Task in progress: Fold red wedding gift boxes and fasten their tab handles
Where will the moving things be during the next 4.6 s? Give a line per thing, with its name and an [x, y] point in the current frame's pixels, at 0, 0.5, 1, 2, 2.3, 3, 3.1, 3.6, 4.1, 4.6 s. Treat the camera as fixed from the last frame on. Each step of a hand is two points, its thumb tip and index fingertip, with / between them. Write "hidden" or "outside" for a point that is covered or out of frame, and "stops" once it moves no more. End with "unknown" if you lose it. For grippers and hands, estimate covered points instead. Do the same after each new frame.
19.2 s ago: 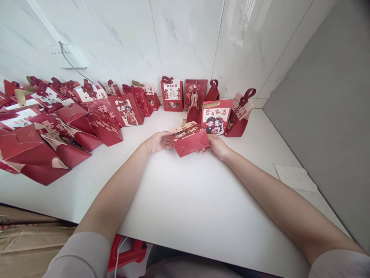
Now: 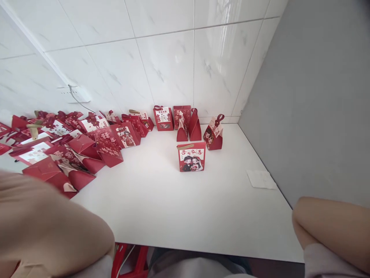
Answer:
red gift box with cartoon wedding couple and gold handle: [191, 157] [190, 156] [190, 157] [179, 165] [178, 166] [181, 173] [182, 175] [183, 176] stops

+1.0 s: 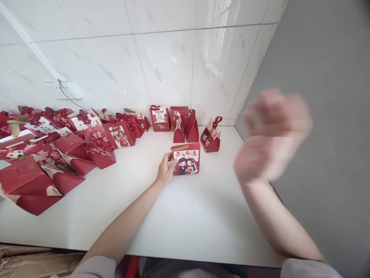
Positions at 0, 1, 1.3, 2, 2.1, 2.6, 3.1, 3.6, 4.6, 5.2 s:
red gift box with cartoon wedding couple and gold handle: [186, 159] [175, 167] [174, 168] [177, 176] [178, 177] [179, 179] [180, 179] [181, 179] [185, 180] [185, 172]
left hand: [176, 160]/[175, 154] [157, 155]/[157, 143] [160, 153]/[163, 149] [171, 160]/[172, 166] [173, 162]/[174, 169] [175, 163]/[175, 174] [176, 163]/[178, 168] [180, 167]/[179, 167] [183, 169]/[184, 166] [177, 163]/[176, 159]

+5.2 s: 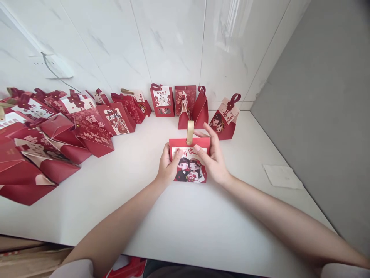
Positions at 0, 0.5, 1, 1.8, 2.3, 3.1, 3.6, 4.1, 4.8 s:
red gift box with cartoon wedding couple and gold handle: [190, 161] [182, 147] [183, 146] [187, 146] [187, 146] [186, 146] [186, 147] [184, 146] [179, 137]
left hand: [181, 150]/[180, 146] [166, 141]/[179, 140] [166, 143]/[178, 140] [178, 152]/[177, 143] [178, 153]/[177, 146] [166, 141]/[179, 144] [172, 143]/[181, 150] [174, 146]/[174, 142] [163, 139]/[173, 139]
right hand: [196, 147]/[196, 132] [195, 146]/[189, 141] [192, 155]/[188, 142] [195, 149]/[192, 142] [195, 150]/[192, 142] [193, 152]/[188, 144] [196, 147]/[190, 148] [193, 150]/[188, 149] [194, 152]/[190, 138]

